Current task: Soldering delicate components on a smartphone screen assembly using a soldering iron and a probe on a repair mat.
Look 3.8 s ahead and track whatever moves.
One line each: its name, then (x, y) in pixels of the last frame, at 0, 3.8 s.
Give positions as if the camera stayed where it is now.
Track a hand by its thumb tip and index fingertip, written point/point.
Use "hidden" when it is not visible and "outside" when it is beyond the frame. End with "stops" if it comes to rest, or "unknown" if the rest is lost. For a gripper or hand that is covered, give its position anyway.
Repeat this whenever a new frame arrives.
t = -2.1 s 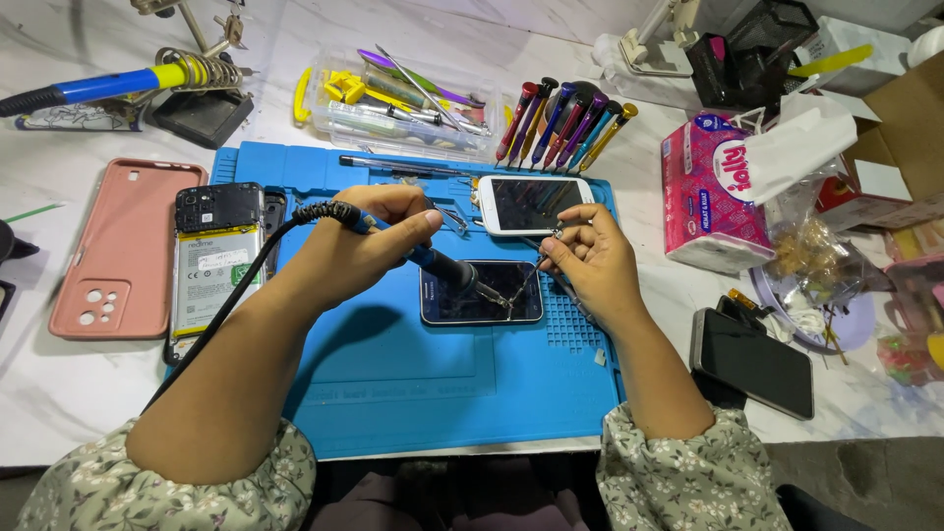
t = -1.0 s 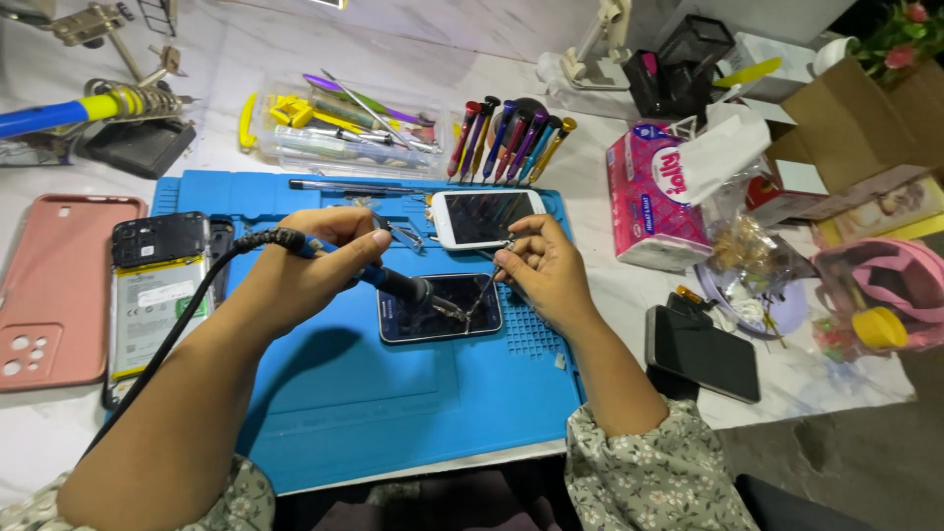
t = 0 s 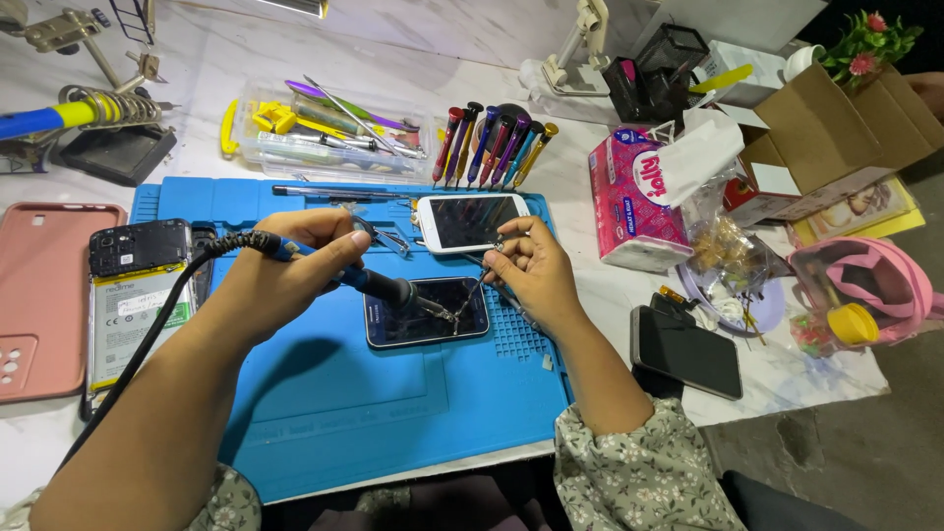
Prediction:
thin metal probe: (475, 288) (502, 295)
left hand: (373, 234)/(343, 277) (356, 220)/(340, 257)
right hand: (488, 252)/(500, 229) outside

